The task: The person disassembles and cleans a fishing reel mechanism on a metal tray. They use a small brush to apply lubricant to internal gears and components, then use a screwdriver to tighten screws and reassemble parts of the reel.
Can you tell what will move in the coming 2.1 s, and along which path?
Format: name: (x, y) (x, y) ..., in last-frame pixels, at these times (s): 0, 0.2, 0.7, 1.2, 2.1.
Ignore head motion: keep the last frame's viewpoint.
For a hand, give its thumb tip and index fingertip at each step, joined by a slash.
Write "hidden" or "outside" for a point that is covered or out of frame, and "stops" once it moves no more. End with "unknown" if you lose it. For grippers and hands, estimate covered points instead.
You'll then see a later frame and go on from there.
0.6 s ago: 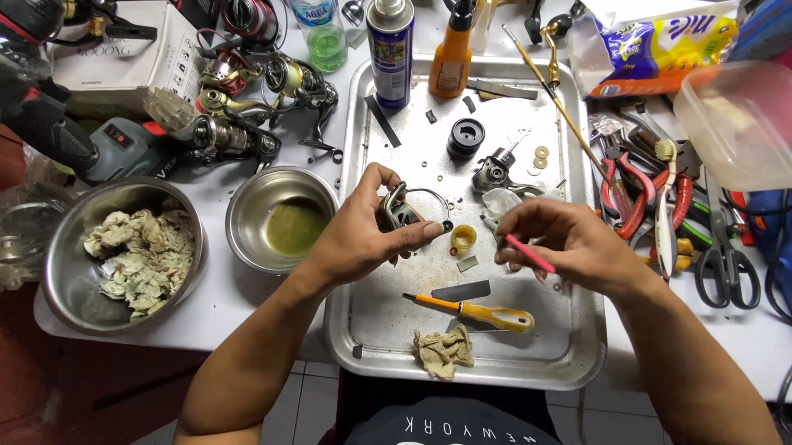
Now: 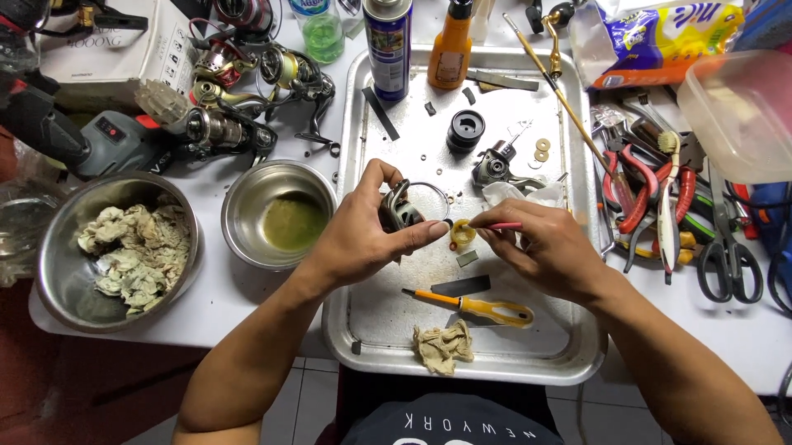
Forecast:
fishing reel rotor with bail wire: (405, 208) (404, 208) (405, 208) (415, 216) (419, 224)
small pink-handled brush: (501, 226) (500, 225) (502, 227) (527, 226) (523, 237)
left hand: (435, 230)/(399, 194) (437, 233)/(400, 197) (443, 237)/(405, 201) (450, 239)/(414, 204) (461, 254)/(423, 214)
right hand: (482, 230)/(470, 226) (483, 230)/(470, 225) (486, 232)/(475, 229) (505, 229)/(492, 227) (495, 242)/(500, 236)

